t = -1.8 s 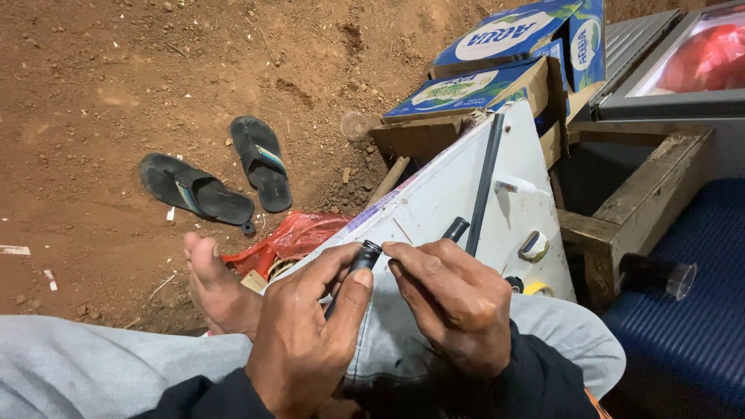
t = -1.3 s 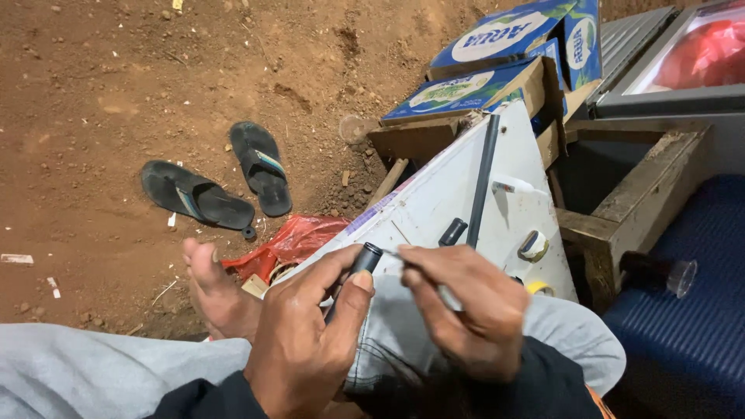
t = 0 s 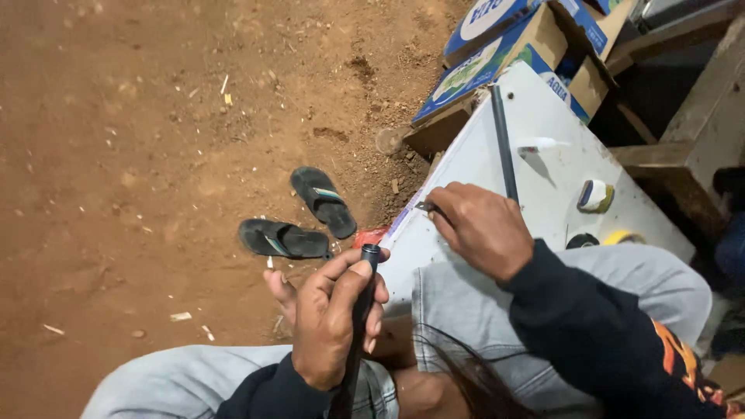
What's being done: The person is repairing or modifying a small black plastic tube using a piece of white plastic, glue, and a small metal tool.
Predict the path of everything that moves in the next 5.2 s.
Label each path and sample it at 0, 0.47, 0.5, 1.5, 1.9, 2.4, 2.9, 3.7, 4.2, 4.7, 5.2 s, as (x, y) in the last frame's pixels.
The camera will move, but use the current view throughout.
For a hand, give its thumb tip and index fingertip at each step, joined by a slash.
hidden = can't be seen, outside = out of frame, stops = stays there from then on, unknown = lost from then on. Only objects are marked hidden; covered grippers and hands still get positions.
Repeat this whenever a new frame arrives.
black plastic tube with ringed end: (356, 326) (358, 350) (357, 354) (348, 351) (351, 370) (362, 361) (365, 337) (374, 316) (390, 279) (411, 252) (414, 246)
small metal cutter blade: (428, 207) (432, 218) (433, 218) (451, 213) stops
small white glue bottle: (542, 144) (542, 144) (542, 144) (537, 128) (535, 122) (512, 175) (487, 168) (465, 161) stops
left hand: (360, 265)/(385, 259) (355, 267)/(387, 263) (354, 268)/(386, 263) (351, 270)/(375, 260) (358, 279)/(388, 270) (376, 287)/(378, 287) (365, 287)/(386, 274) (378, 258)/(404, 254) (385, 241)/(425, 258) (407, 251)/(429, 255) (413, 249)/(436, 262)
right hand: (433, 217)/(435, 205) (458, 223)/(456, 225) (459, 224)/(456, 225) (517, 132)/(570, 103) (521, 127)/(534, 122) (515, 199)/(505, 174) (471, 160)/(484, 140) (465, 178)/(464, 158) (426, 196)/(408, 194) (418, 214)/(409, 216) (426, 232)/(414, 224)

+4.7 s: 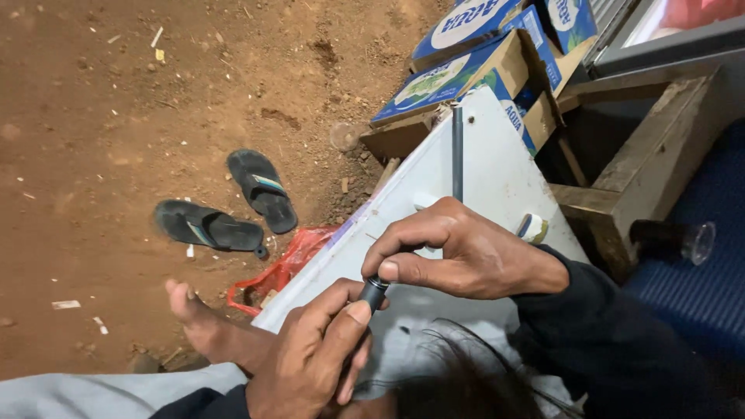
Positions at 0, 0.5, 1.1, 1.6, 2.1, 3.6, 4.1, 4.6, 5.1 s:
black plastic tube with ringed end: (365, 305) (371, 303) (377, 303) (369, 319) (372, 304) (374, 319) (374, 318) (383, 306) (380, 314)
left hand: (362, 305)/(383, 309) (368, 304)/(390, 319) (384, 315)/(386, 318) (393, 316)/(380, 318) (372, 310)/(388, 328) (390, 310)/(392, 294) (393, 308)/(397, 296) stops
right hand: (385, 274)/(372, 270) (390, 294)/(376, 278) (406, 273)/(393, 263) (418, 318)/(398, 290) (415, 319)/(392, 291) (402, 290)/(395, 280) (395, 286)/(394, 282) (395, 289)/(395, 290) (396, 291)/(397, 294)

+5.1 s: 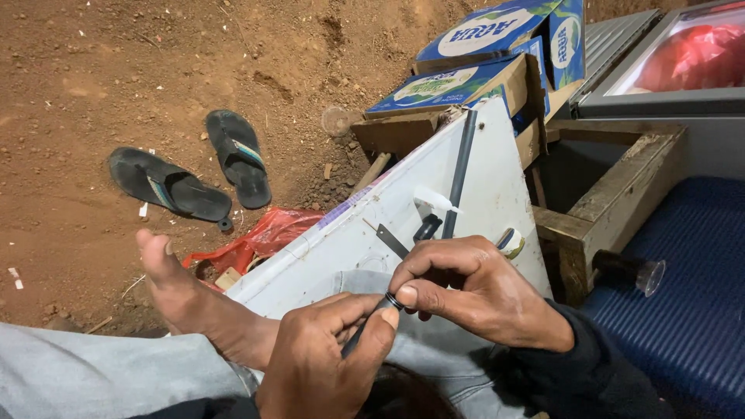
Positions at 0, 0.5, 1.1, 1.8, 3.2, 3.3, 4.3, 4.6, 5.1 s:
black plastic tube with ringed end: (374, 315) (374, 315) (375, 312) (378, 308) (377, 310) (377, 310) (373, 315) (374, 331) (373, 331)
left hand: (392, 316)/(391, 300) (390, 316)/(391, 299) (389, 318)/(390, 304) (388, 315)/(394, 304) (385, 316)/(391, 306) (388, 314)/(390, 310) (387, 317)/(383, 306) (396, 330)/(389, 305) (398, 332)/(388, 308)
right hand: (401, 293)/(397, 297) (399, 295)/(395, 298) (400, 296)/(396, 299) (400, 295)/(396, 298) (400, 296)/(396, 299) (399, 296)/(396, 299) (407, 297)/(406, 299) (411, 304)/(411, 302) (409, 306)/(408, 305)

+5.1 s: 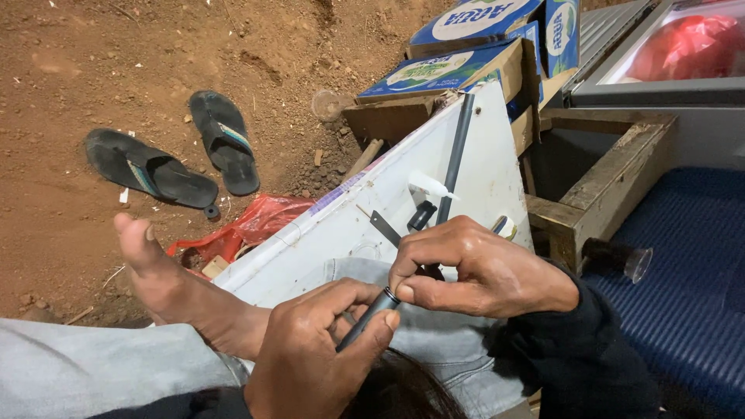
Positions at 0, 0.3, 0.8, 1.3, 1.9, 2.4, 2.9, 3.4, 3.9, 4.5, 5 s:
black plastic tube with ringed end: (368, 319) (370, 317) (370, 318) (370, 318) (369, 310) (384, 300) (382, 297) (384, 297) (383, 296) (383, 297) (378, 300)
left hand: (393, 320)/(382, 296) (394, 318)/(382, 295) (393, 317)/(385, 292) (394, 316)/(382, 295) (388, 312)/(378, 299) (382, 308)/(386, 310) (385, 309)/(382, 312) (382, 306)/(388, 313) (385, 308)/(389, 321) (383, 310)/(390, 302) (390, 304)/(386, 301)

